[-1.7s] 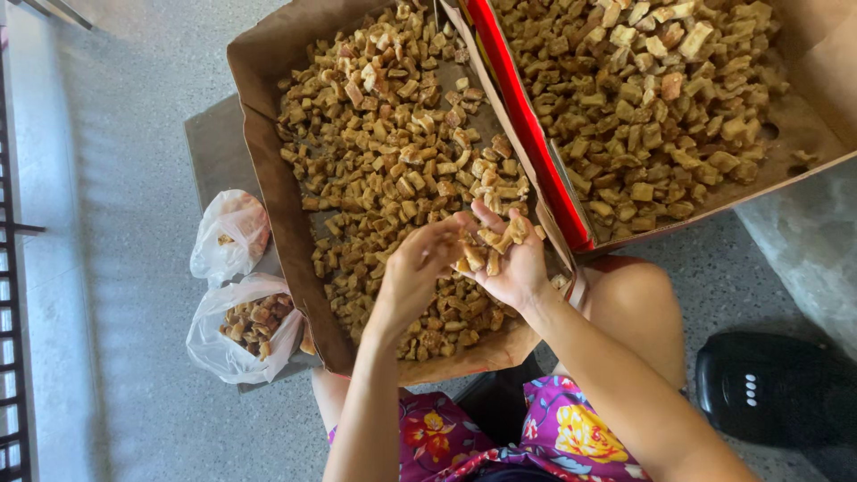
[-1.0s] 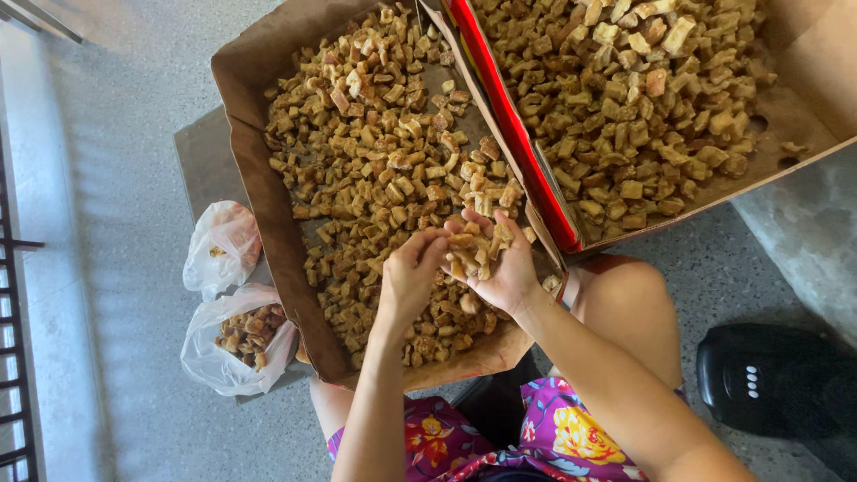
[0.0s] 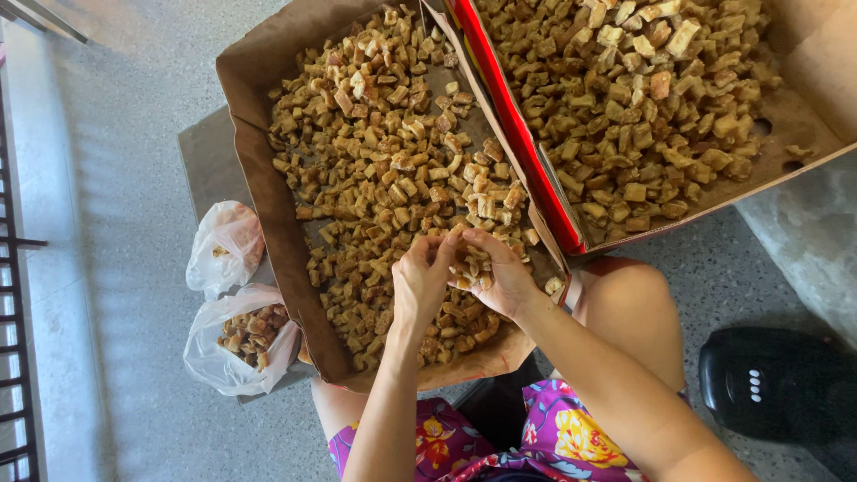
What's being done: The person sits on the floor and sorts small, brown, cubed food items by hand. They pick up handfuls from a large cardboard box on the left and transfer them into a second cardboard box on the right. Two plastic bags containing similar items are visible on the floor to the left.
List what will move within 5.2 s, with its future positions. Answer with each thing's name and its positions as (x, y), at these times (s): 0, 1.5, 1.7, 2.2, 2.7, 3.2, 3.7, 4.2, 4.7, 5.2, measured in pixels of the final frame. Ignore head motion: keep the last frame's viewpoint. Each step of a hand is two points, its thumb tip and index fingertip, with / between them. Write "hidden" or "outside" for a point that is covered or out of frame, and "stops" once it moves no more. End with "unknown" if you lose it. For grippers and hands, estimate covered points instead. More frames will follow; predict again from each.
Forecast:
handful of brown food cubes: (469, 264) (499, 238) (540, 174) (657, 32) hidden hidden hidden hidden hidden hidden
left hand: (451, 236)/(448, 243) (399, 274)/(389, 258) (407, 276)/(396, 259) (412, 278)/(397, 258) (445, 268)/(421, 239) (519, 284)/(517, 226) (407, 244)/(402, 229) (435, 217)/(460, 214) (463, 282)/(450, 257) (453, 276)/(445, 261)
right hand: (469, 233)/(461, 237) (520, 191)/(496, 209) (579, 127)/(538, 144) outside (507, 216)/(502, 205) (517, 210)/(510, 202) (500, 221)/(484, 218) (490, 219)/(451, 226) (498, 215)/(463, 227) (487, 222)/(458, 225)

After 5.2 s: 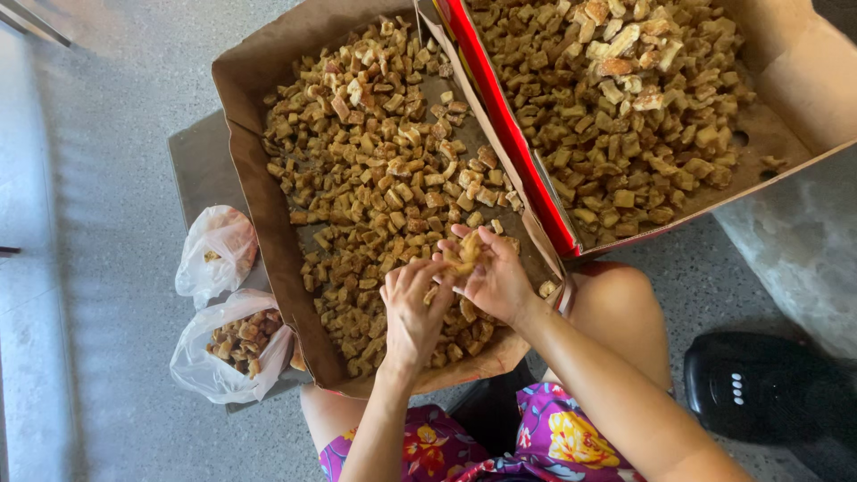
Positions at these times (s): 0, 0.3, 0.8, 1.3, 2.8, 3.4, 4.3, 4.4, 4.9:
handful of brown food cubes: (462, 256) (465, 257) (476, 255) (472, 258) (462, 269) (468, 274) (490, 252) (495, 248) (499, 245)
left hand: (449, 279)/(441, 264) (400, 263)/(418, 252) (467, 289)/(460, 275) (423, 265)/(435, 254) (397, 257)/(419, 259) (444, 257)/(443, 254) (443, 262)/(431, 233) (416, 256)/(403, 230) (415, 293)/(405, 283)
right hand: (483, 227)/(454, 229) (486, 226)/(457, 230) (505, 218)/(463, 222) (505, 225)/(468, 226) (466, 247)/(456, 240) (469, 242)/(448, 252) (509, 219)/(480, 230) (514, 209)/(491, 224) (520, 214)/(492, 214)

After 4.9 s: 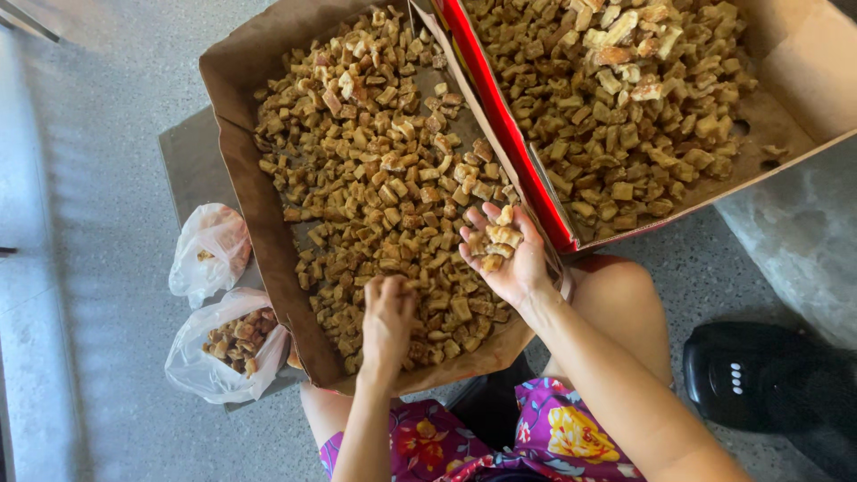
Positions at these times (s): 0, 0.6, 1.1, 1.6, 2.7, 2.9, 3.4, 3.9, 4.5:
handful of brown food cubes: (497, 240) (477, 250) (469, 251) (464, 256) (718, 49) (691, 51) hidden hidden hidden
left hand: (412, 290)/(402, 280) (450, 249)/(451, 221) (384, 226)/(400, 216) (439, 229)/(435, 196) (412, 286)/(376, 259) (413, 287)/(375, 258) (399, 291)/(375, 265) (463, 318)/(430, 265) (445, 256)/(452, 251)
right hand: (517, 208)/(489, 209) (499, 214)/(460, 217) (494, 212)/(454, 211) (485, 217)/(444, 218) outside outside (484, 204)/(480, 209) (478, 228)/(473, 230) (482, 224)/(445, 234)

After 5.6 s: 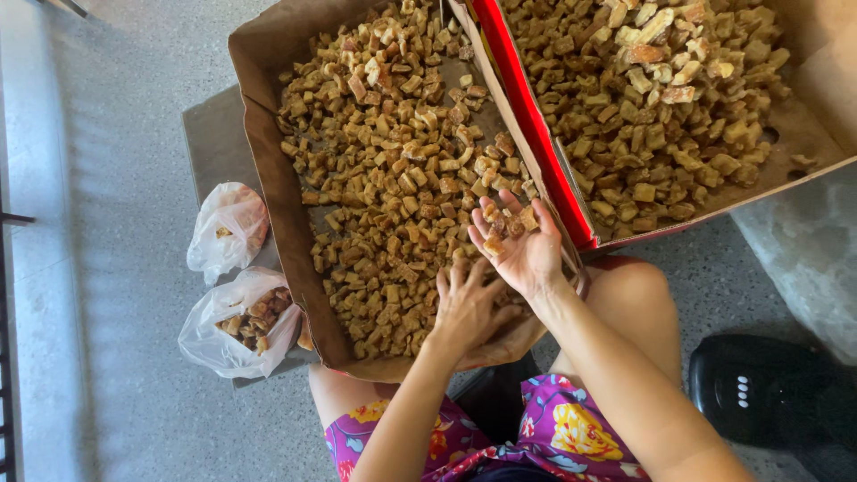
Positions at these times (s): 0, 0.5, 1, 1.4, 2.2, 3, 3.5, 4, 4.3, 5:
handful of brown food cubes: (508, 225) (501, 231) (493, 239) (482, 249) (491, 243) (473, 250) (469, 265) (465, 266) (471, 262) (483, 249)
left hand: (510, 308)/(502, 271) (413, 285)/(405, 265) (472, 261)/(494, 220) (456, 238)/(457, 184) (428, 321)/(435, 307) (437, 239)/(453, 225) (443, 244)/(436, 218) (439, 241)/(441, 241) (447, 238)/(445, 244) (474, 251)/(471, 231)
right hand: (535, 200)/(506, 196) (529, 205)/(498, 200) (515, 212)/(473, 208) (506, 208)/(466, 208) (520, 207)/(486, 207) (487, 224)/(473, 219) (470, 232)/(454, 253) (466, 236)/(451, 246) (462, 243)/(449, 243) (502, 210)/(465, 215)

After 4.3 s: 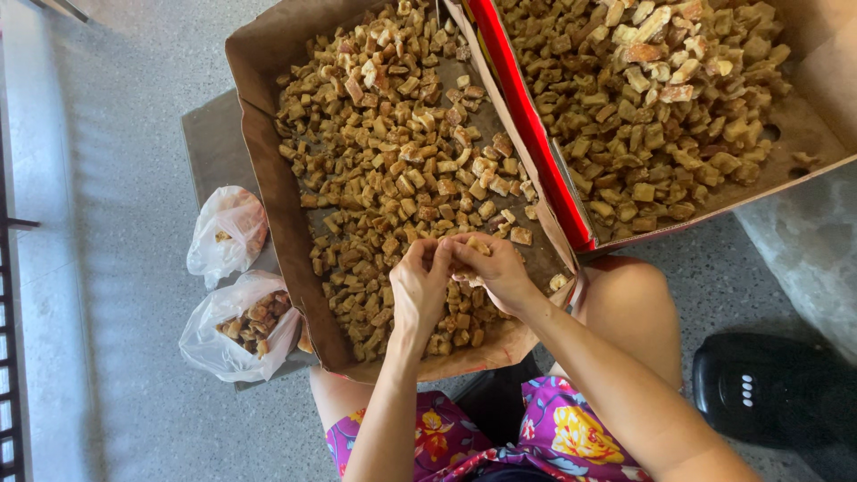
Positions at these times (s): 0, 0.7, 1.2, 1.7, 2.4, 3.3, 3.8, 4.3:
handful of brown food cubes: (469, 264) (480, 250) stops
left hand: (444, 240)/(443, 246) (470, 253)/(468, 233) (373, 287)/(358, 263) (428, 297)/(427, 281) (449, 263)/(459, 207) (431, 222)/(435, 191) (463, 237)/(450, 202) (454, 294)/(420, 255)
right hand: (459, 245)/(447, 244) (498, 211)/(462, 217) (484, 223)/(465, 211) (513, 208)/(471, 212) (501, 212)/(465, 216) (499, 214)/(467, 213) (496, 216)/(464, 212) (500, 213)/(471, 210)

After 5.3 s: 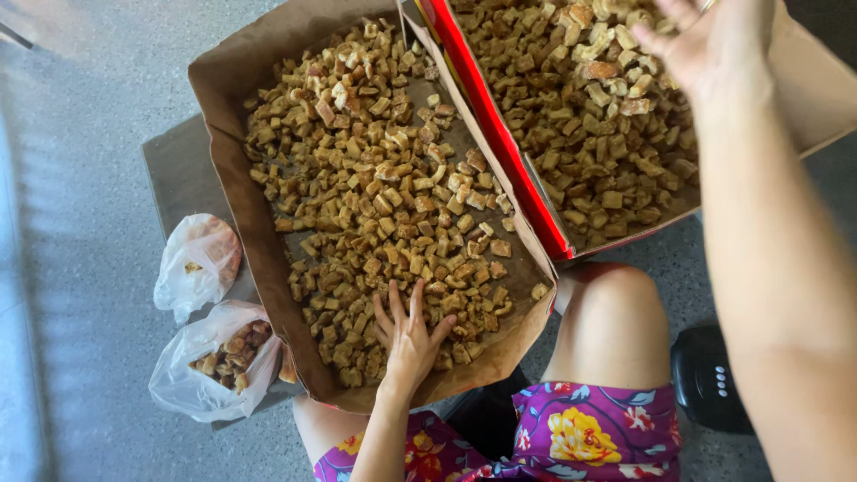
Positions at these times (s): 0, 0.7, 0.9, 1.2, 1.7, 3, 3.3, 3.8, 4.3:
handful of brown food cubes: hidden hidden hidden hidden hidden (446, 269) (446, 274) (445, 270) (465, 259)
left hand: (454, 318)/(419, 282) (455, 321)/(420, 281) (459, 318)/(445, 277) (437, 311)/(427, 284) (457, 265)/(449, 256) (420, 263)/(422, 258) (419, 265)/(415, 263) (405, 266)/(417, 259) (403, 260)/(399, 235)
right hand: outside (468, 245)/(464, 247) (469, 242)/(465, 241) (475, 240)/(472, 240) (475, 235)/(440, 249) (441, 273)/(427, 260) (437, 272)/(426, 266) (456, 243)/(444, 251) (481, 228)/(453, 233)

